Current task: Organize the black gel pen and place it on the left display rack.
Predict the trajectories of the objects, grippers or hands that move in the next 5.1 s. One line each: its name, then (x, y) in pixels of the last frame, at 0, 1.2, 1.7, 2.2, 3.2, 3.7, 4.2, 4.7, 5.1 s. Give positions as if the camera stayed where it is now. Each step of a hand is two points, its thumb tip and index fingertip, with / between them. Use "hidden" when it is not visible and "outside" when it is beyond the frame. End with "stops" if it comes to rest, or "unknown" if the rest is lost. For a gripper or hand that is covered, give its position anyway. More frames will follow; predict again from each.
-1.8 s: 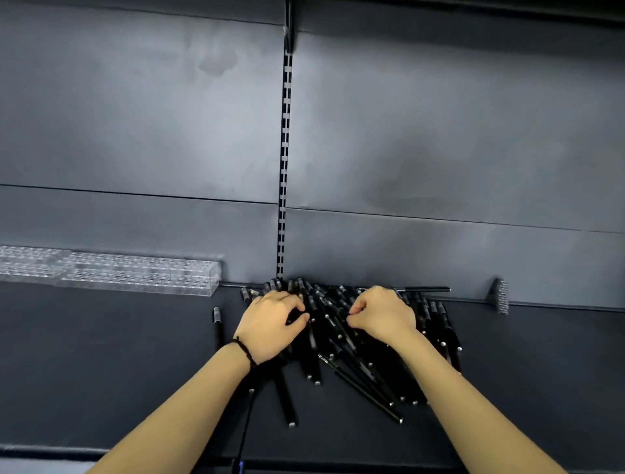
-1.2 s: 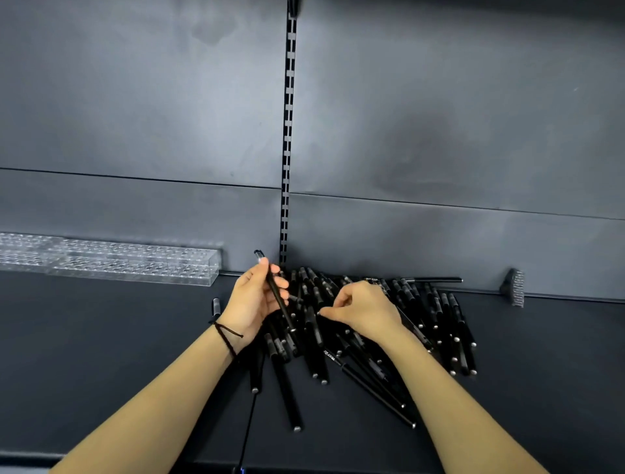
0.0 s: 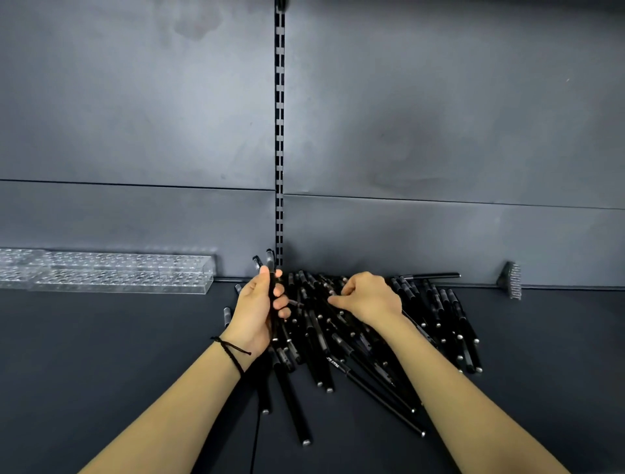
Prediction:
bundle of black gel pens: (272, 295) (273, 300) (274, 297) (265, 296) (271, 298) (267, 302) (263, 297) (273, 323) (274, 334)
left hand: (266, 264)/(283, 274) (275, 270)/(285, 271) (275, 266)/(285, 266) (271, 266)/(282, 267) (276, 264)/(291, 275) (274, 272)/(287, 273) (268, 267)/(277, 271) (286, 288)/(297, 289) (291, 298)/(301, 300)
right hand: (328, 295)/(341, 301) (306, 301)/(339, 306) (288, 286)/(295, 308) (321, 311)/(324, 312) (316, 323)/(334, 321) (313, 289)/(322, 301) (316, 324)/(335, 331) (343, 377)/(364, 365) (341, 338)/(359, 349)

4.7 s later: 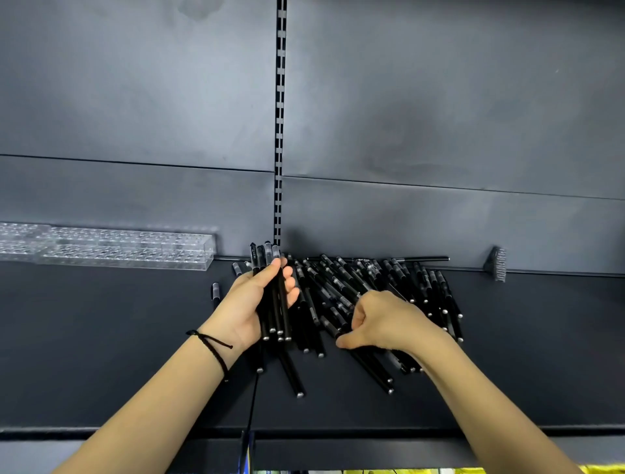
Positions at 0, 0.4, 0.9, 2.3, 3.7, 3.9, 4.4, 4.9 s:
bundle of black gel pens: (270, 293) (272, 303) (274, 306) (254, 295) (193, 301) (197, 301) (178, 294) (133, 295)
left hand: (283, 261)/(294, 263) (288, 270)/(298, 273) (290, 270)/(309, 281) (268, 265)/(284, 272) (217, 273)/(221, 281) (217, 269)/(222, 279) (199, 260)/(200, 272) (160, 258)/(149, 269)
right hand: (335, 342)/(355, 333) (334, 308)/(350, 317) (290, 258)/(299, 277) (284, 302)/(288, 285) (258, 320)/(277, 331) (235, 295)/(241, 311) (200, 275)/(210, 310) (190, 328)/(221, 335)

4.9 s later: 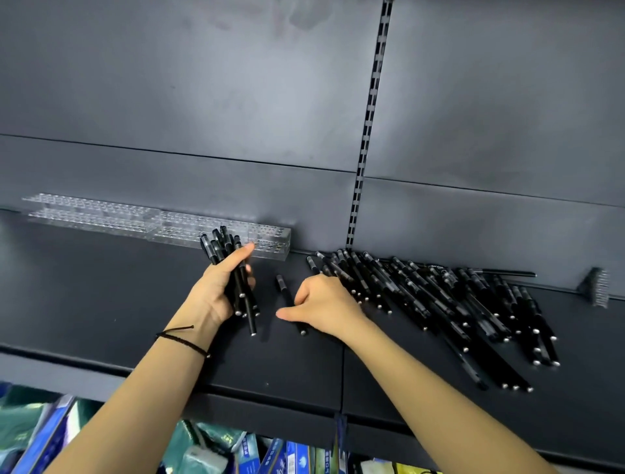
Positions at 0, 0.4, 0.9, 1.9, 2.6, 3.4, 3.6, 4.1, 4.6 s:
bundle of black gel pens: (234, 276) (262, 272) (280, 267) (283, 270) (289, 272) (295, 275) (297, 274) (313, 250) (345, 277)
left hand: (257, 245)/(249, 254) (280, 250)/(280, 256) (297, 242)/(293, 251) (301, 249)/(302, 251) (306, 252)/(306, 253) (316, 258)/(314, 261) (315, 253)/(319, 254) (340, 241)/(328, 225) (368, 300)/(360, 276)
right hand: (279, 311)/(307, 322) (302, 277)/(303, 280) (334, 274)/(337, 283) (328, 275)/(327, 282) (342, 287)/(353, 295) (341, 256)/(336, 269) (323, 274)/(322, 290) (363, 201)/(349, 210) (332, 217)/(317, 224)

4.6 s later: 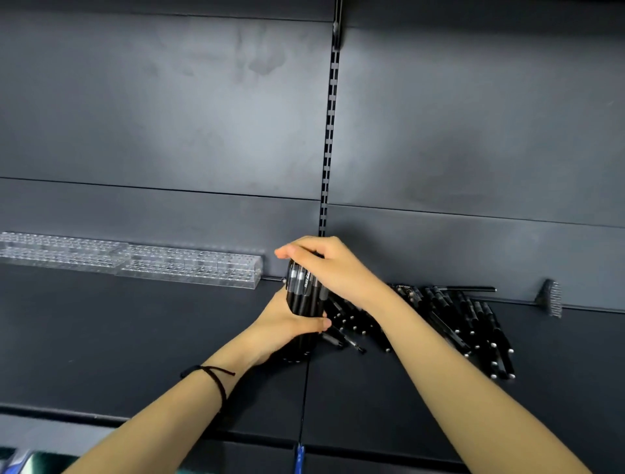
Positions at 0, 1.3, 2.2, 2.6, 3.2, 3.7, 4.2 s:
bundle of black gel pens: (305, 303) (266, 289) (264, 292) (262, 290) (269, 290) (280, 291) (282, 289)
left hand: (330, 324)/(322, 301) (290, 272)/(283, 283) (288, 280)/(284, 286) (286, 268)/(290, 280) (290, 272)/(290, 280) (299, 278)/(297, 276) (303, 279)/(298, 273)
right hand: (287, 246)/(274, 253) (320, 316)/(341, 315) (336, 289)/(338, 300) (297, 300)/(293, 306) (283, 306)/(284, 316) (290, 310)/(294, 322) (289, 306)/(316, 323)

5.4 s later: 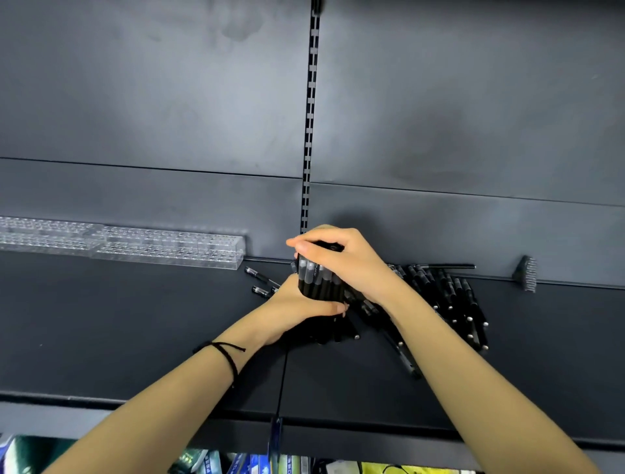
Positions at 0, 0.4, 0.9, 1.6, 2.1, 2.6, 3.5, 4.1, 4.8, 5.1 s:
bundle of black gel pens: (319, 293) (329, 299) (260, 288) outside outside outside outside outside hidden hidden
left hand: (344, 307)/(346, 294) (347, 322)/(349, 306) (291, 303)/(286, 262) outside outside outside outside outside (241, 328)/(246, 310) (273, 293)/(273, 280)
right hand: (297, 242)/(287, 241) (298, 260)/(309, 260) (253, 218)/(260, 225) (1, 224)/(1, 232) outside outside outside (29, 275)/(57, 261) (269, 334)/(280, 317) (319, 298)/(327, 295)

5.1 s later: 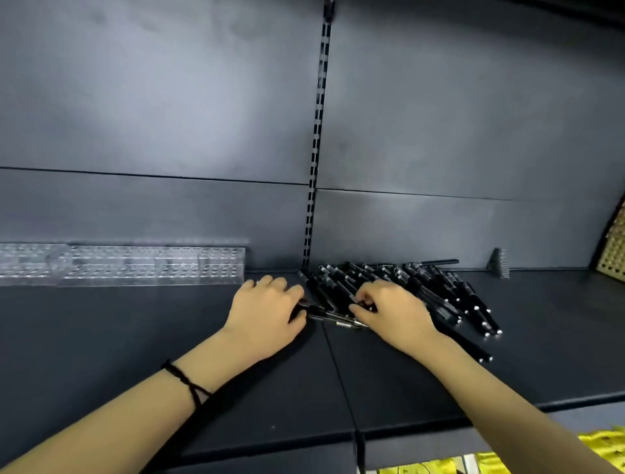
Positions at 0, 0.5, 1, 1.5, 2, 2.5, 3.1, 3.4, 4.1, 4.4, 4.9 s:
small bunch of black gel pens: hidden hidden hidden (294, 267) (265, 275) (276, 277) (309, 278) (305, 281) (337, 286) (328, 285) (314, 281)
left hand: (307, 305)/(298, 291) (328, 286)/(313, 275) (314, 284)/(307, 277) (294, 247)/(305, 253) (265, 243)/(275, 256) (284, 243)/(287, 256) (312, 244)/(322, 258) (310, 249)/(317, 259) (342, 255)/(352, 260) (334, 253)/(339, 260) (326, 253)/(329, 256)
right hand: (350, 304)/(355, 300) (334, 303)/(350, 297) (336, 305)/(359, 294) (312, 283)/(323, 294) (311, 297)/(324, 299) (327, 270)/(330, 274) (356, 310)/(374, 303) (366, 306)/(374, 301) (351, 276)/(360, 282) (374, 293)/(384, 292) (358, 298)/(369, 302)

